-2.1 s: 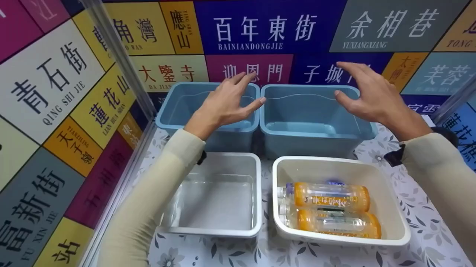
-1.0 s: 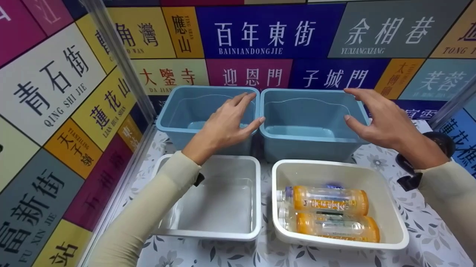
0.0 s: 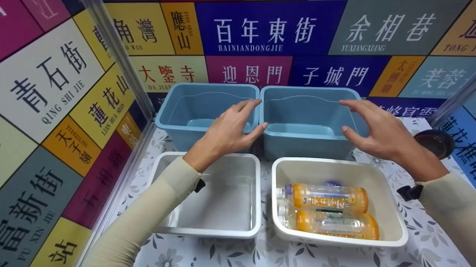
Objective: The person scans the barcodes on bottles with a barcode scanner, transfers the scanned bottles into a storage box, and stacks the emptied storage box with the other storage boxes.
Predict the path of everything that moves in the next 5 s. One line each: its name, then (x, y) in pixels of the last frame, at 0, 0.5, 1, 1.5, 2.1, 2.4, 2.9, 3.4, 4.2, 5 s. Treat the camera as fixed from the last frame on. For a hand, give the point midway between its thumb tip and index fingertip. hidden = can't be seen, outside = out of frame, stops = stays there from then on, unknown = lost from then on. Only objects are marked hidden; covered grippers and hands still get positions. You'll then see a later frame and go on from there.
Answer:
left hand: (268, 110) (272, 114) (273, 121) (274, 127) (285, 138) (287, 144) (290, 149) (293, 154) (292, 162) (292, 162)
right hand: (345, 114) (344, 122) (345, 128) (347, 133) (350, 139) (353, 143) (354, 148) (357, 153) (356, 161) (345, 173)

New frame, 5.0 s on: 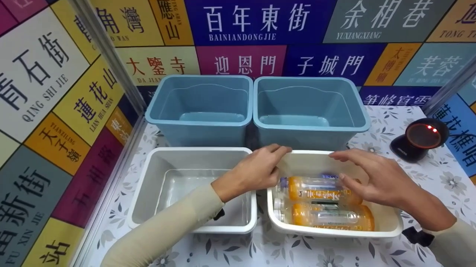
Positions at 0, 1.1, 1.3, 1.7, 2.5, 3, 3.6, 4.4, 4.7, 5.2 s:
clear bottle with orange label and white cap: (319, 189) (319, 189) (319, 189) (319, 189) (324, 188) (327, 182) (337, 176) (363, 159) (373, 153) (392, 138)
right hand: (340, 164) (329, 187) (328, 189) (328, 189) (335, 187) (338, 181) (347, 174) (376, 158) (384, 153) (404, 141)

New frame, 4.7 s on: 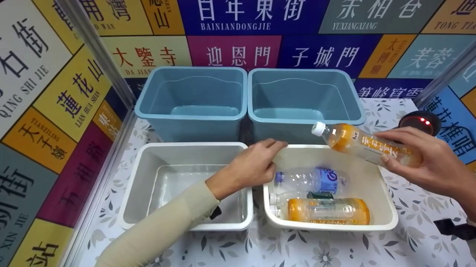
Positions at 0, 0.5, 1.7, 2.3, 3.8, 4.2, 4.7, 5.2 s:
clear bottle with orange label and white cap: (369, 146) (387, 131) (411, 130) (413, 131) (417, 127) (416, 127) (414, 127) (412, 119)
right hand: (380, 147) (399, 133) (426, 131) (426, 134) (432, 131) (430, 132) (429, 132) (427, 122)

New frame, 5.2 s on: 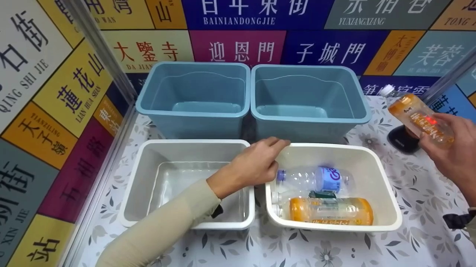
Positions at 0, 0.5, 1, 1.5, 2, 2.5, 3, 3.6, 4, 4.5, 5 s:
clear bottle with orange label and white cap: (419, 118) (411, 103) (394, 95) (370, 86) (342, 83) (326, 81) (314, 86) (305, 88) (300, 92) (296, 97) (300, 115)
right hand: (435, 121) (428, 105) (409, 95) (384, 87) (354, 84) (339, 83) (327, 86) (316, 89) (311, 91) (308, 94) (309, 94)

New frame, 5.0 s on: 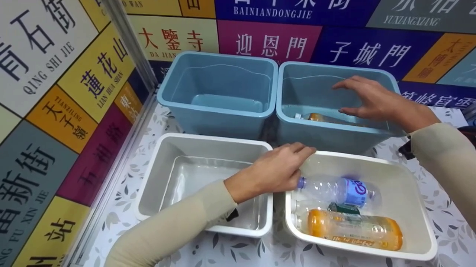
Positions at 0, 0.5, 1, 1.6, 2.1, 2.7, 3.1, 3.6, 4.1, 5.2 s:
right hand: (341, 98) (342, 99) (349, 100) (361, 104) (368, 114) (381, 124) (377, 139) (369, 161) (364, 178) (360, 204)

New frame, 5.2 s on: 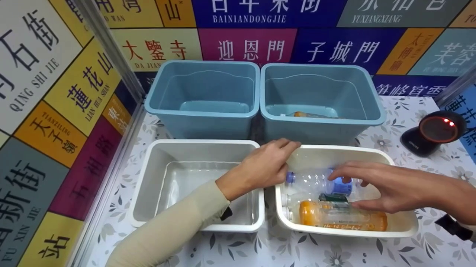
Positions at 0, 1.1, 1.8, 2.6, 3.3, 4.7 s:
clear bottle with orange label and white cap: (336, 215) (336, 214) (337, 208) (344, 198) (345, 193) (367, 169)
right hand: (344, 190) (339, 213) (342, 205) (349, 196) (350, 191) (372, 169)

